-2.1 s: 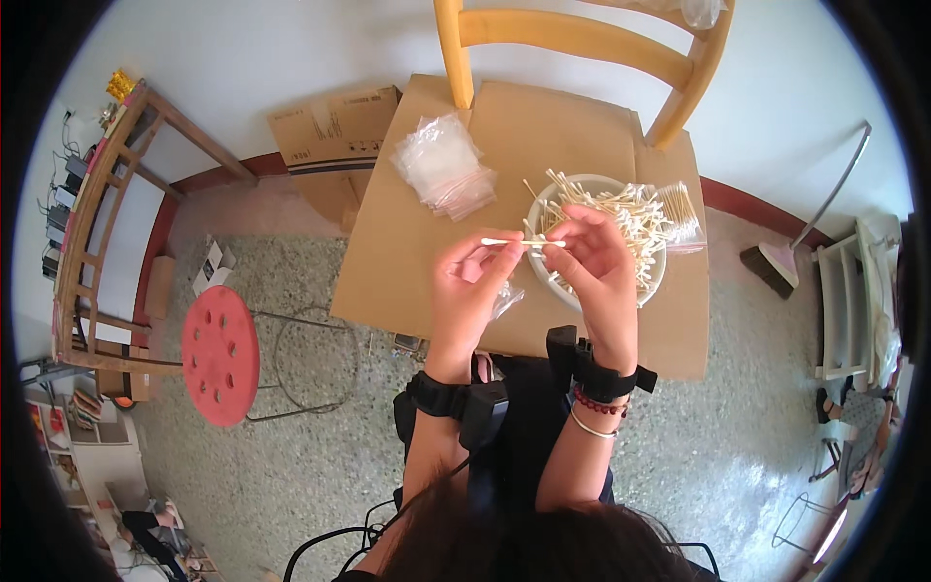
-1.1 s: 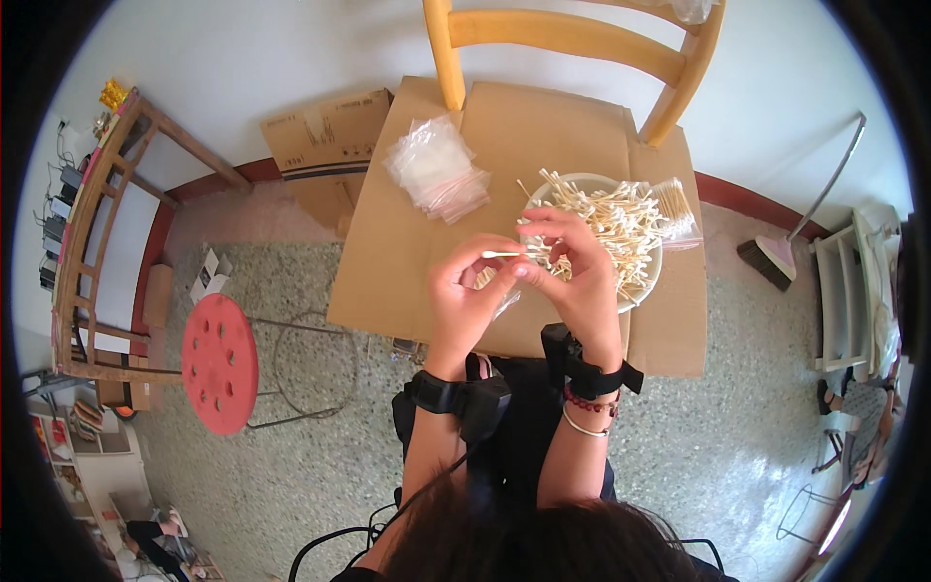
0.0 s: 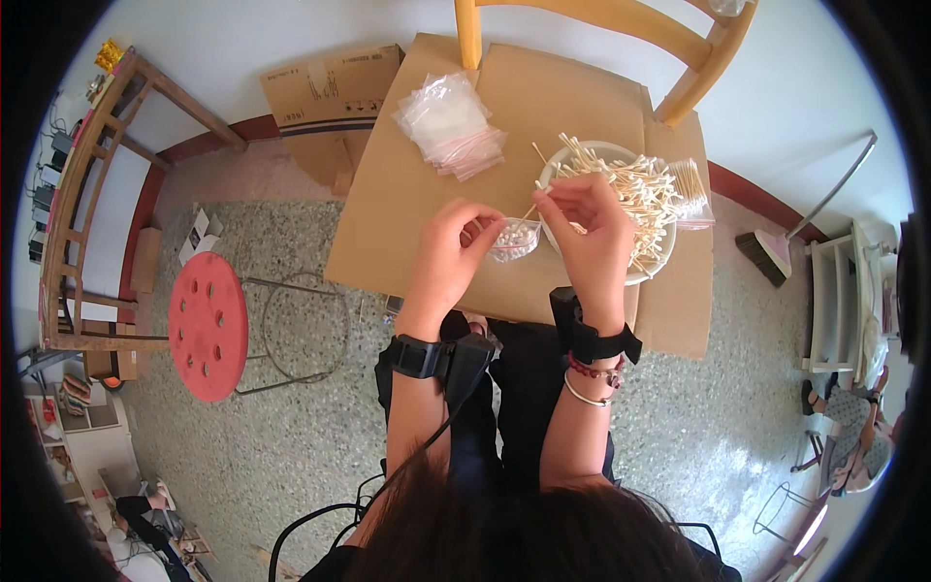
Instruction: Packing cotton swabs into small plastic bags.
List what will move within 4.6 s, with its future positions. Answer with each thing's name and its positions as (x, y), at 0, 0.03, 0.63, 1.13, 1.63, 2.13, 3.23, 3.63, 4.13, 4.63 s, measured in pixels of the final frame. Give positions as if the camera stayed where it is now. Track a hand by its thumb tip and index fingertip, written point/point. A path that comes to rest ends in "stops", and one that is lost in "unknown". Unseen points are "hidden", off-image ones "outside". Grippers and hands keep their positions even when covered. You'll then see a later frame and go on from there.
wooden cotton swab: hidden hidden hidden hidden hidden hidden (561, 214) (537, 220) (542, 223) (561, 194)
left hand: (498, 225)/(496, 222) (498, 224)/(497, 222) (498, 221)/(496, 219) (498, 222)/(497, 218) (498, 239)/(493, 234) (507, 258)/(501, 243) (555, 226)/(552, 210) (549, 229)/(547, 210) (546, 234)/(546, 214) (534, 243)/(522, 218)
right hand: (544, 197)/(558, 185) (540, 199)/(554, 188) (533, 208)/(541, 204) (527, 227)/(531, 220) (562, 222)/(559, 201) (576, 214)/(580, 206) (551, 227)/(554, 206) (541, 229)/(551, 191) (556, 230)/(565, 211) (583, 197)/(585, 192)

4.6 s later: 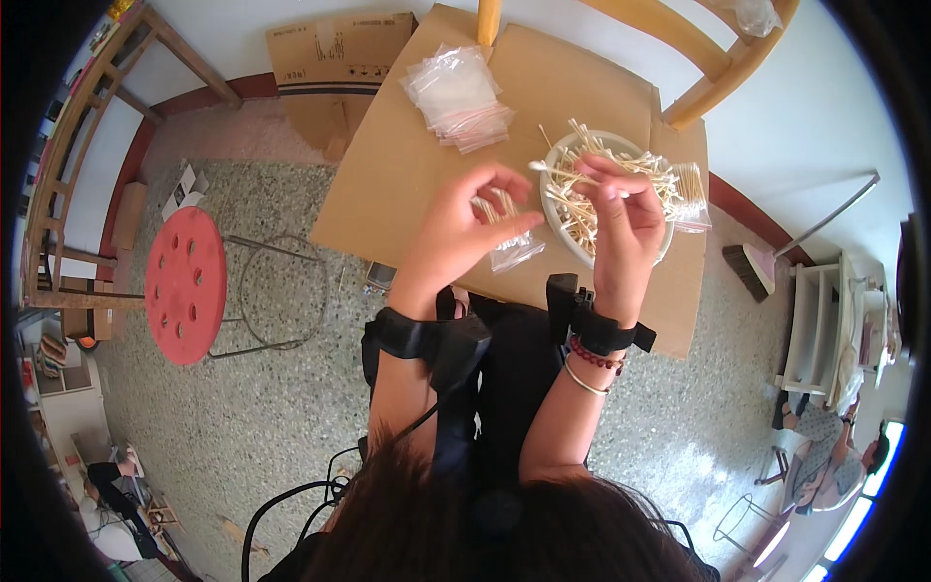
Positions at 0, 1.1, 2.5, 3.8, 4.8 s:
small clear zip bag partly filled with cotton swabs: (505, 233) (515, 223) (486, 211) (515, 251) (515, 251)
white bowl of cotton swabs: (607, 198) (607, 198) (607, 198) (607, 198) (604, 177)
wooden cotton swab: (576, 176) (532, 197) hidden hidden hidden
wooden cotton swab: hidden hidden (526, 214) (524, 184) (548, 177)
left hand: (540, 223)/(531, 196) (506, 204)/(501, 188) (485, 227)/(489, 218) (515, 203)/(511, 199) (543, 181)/(552, 170)
right hand: (599, 182)/(601, 178) (533, 193)/(546, 188) (563, 220)/(574, 206) (602, 181)/(604, 176) (659, 221)/(679, 206)

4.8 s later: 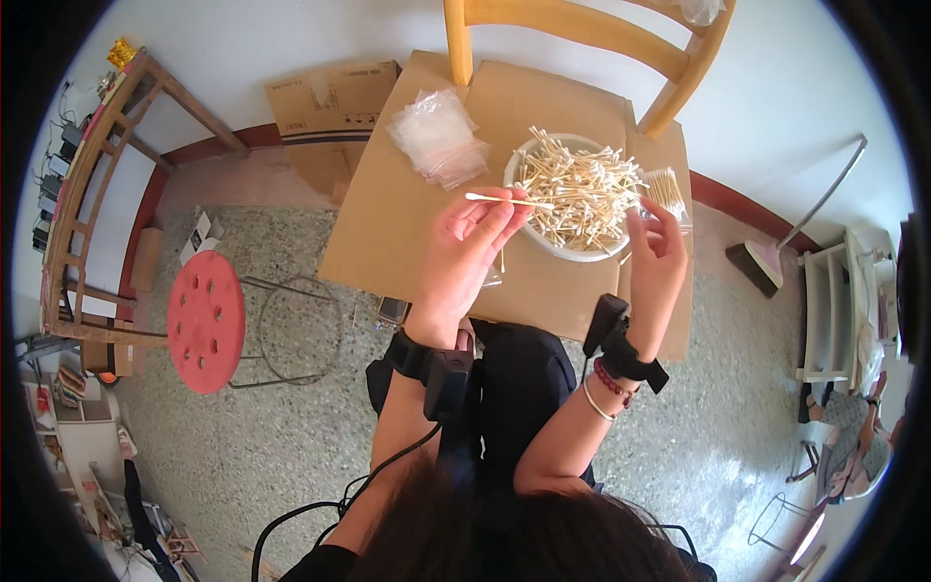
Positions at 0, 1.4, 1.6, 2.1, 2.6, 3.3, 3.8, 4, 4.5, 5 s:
small clear zip bag partly filled with cotton swabs: (490, 271) (490, 271) (490, 271) (470, 242) (490, 245) (482, 244) (481, 245) (457, 215) (445, 241) (441, 238)
wooden cotton swab: (509, 201) (508, 216) (508, 220) (562, 192) (499, 219) hidden hidden hidden hidden hidden
left hand: (501, 205)/(509, 195) (515, 228)/(515, 208) (513, 229)/(512, 206) (464, 267)/(460, 256) (477, 235)/(477, 226) (471, 232)/(469, 215) (470, 232)/(468, 210) (450, 215)/(445, 194) (473, 281)/(464, 264) (477, 268)/(466, 255)
right hand: (631, 227)/(650, 210) (530, 226)/(540, 209) (533, 220)/(542, 207) (550, 197)/(561, 190) (504, 216)/(514, 209) (492, 235)/(500, 227) (489, 241)/(496, 244) (522, 222)/(524, 229) (510, 268)/(520, 269) (504, 262)/(505, 263)

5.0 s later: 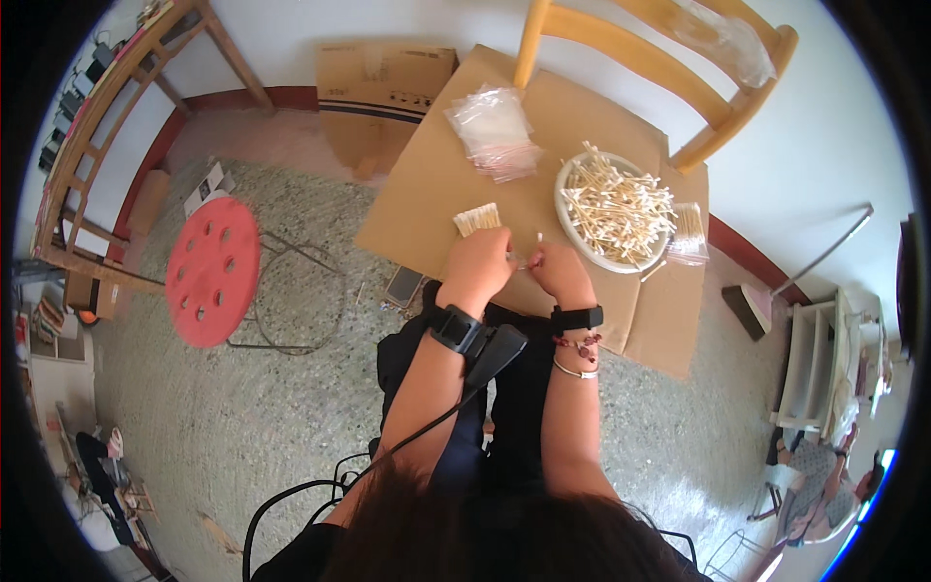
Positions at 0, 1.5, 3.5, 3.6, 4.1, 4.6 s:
small clear zip bag partly filled with cotton swabs: (483, 228) (483, 221) (517, 244) (518, 244) (523, 216) (507, 231)
wooden cotton swab: (538, 247) (624, 212) (540, 230) (539, 231) hidden hidden
left hand: (512, 263)/(504, 249) (573, 225)/(575, 211) (519, 224)/(520, 205) (519, 224)/(520, 204) (512, 209)/(516, 188) (507, 250)/(507, 236)
right hand: (533, 263)/(533, 263) (570, 221)/(584, 202) (526, 239)/(531, 234) (526, 241)/(531, 234) (576, 224)/(581, 211) (604, 232)/(609, 229)

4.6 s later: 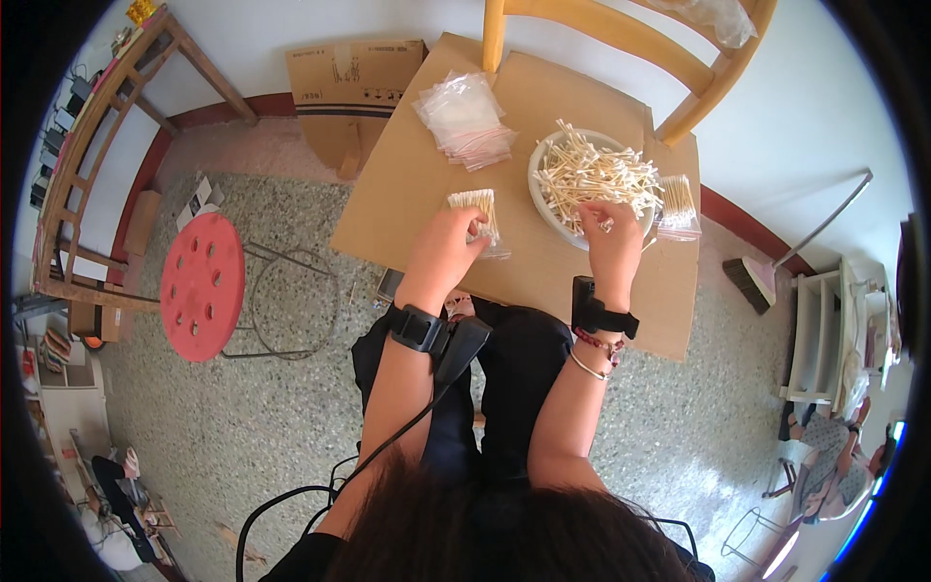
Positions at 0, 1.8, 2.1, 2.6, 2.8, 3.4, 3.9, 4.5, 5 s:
small clear zip bag partly filled with cotton swabs: (479, 220) (481, 186) (481, 186) (481, 186) (481, 186) (498, 203) (516, 226) stops
wooden cotton swab: hidden (571, 188) (532, 187) (551, 192) (565, 192) (579, 191) (533, 198) (527, 203) hidden
left hand: (483, 239)/(481, 224) (541, 192)/(534, 164) (546, 193)/(541, 176) (551, 200)/(552, 182) (514, 186)/(509, 175) (492, 228)/(488, 220) (513, 213)/(509, 208) (513, 209)/(512, 206) (523, 210)/(523, 206)
right hand: (583, 212)/(589, 209) (568, 195)/(581, 193) (562, 195)/(582, 174) (565, 201)/(567, 189) (581, 191)/(577, 189) (573, 191)/(580, 191) (539, 202)/(544, 188) (537, 207)/(542, 194) (534, 229)/(537, 218)

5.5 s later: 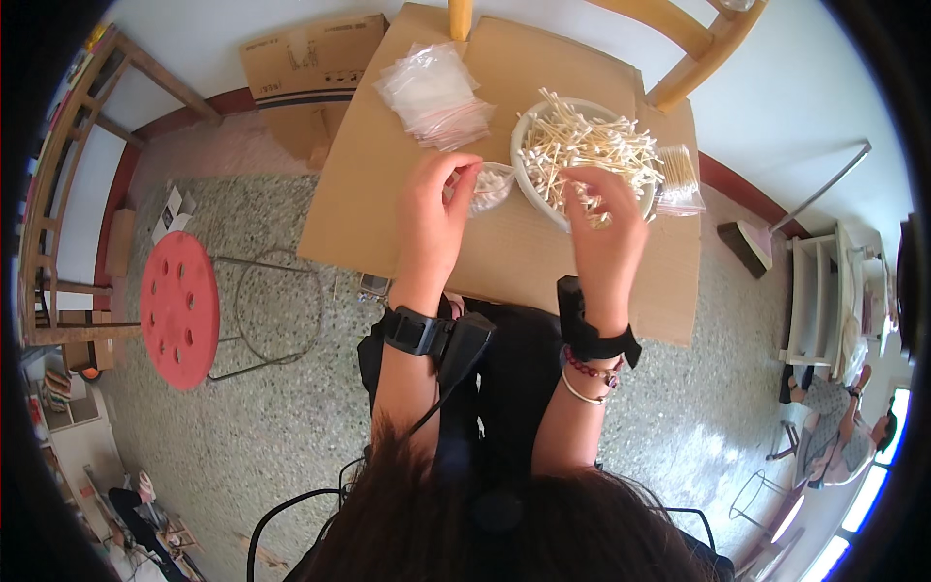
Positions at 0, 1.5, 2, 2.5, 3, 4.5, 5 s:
small clear zip bag partly filled with cotton swabs: (487, 188) (448, 183) (448, 183) (448, 183) (448, 183) (501, 218) (503, 221)
wooden cotton swab: hidden (533, 190) (541, 171) (492, 179) (523, 188) (526, 181) (526, 190)
left hand: (478, 171)/(478, 164) (505, 202)/(501, 181) (529, 183)/(511, 156) (513, 192)/(504, 169) (509, 197)/(511, 184) (491, 198)/(488, 189) (498, 200)/(492, 193)
right hand: (572, 190)/(571, 176) (519, 193)/(521, 181) (548, 178)/(543, 156) (510, 191)/(524, 156) (542, 196)/(548, 184) (534, 184)/(537, 175) (537, 192)/(541, 184)

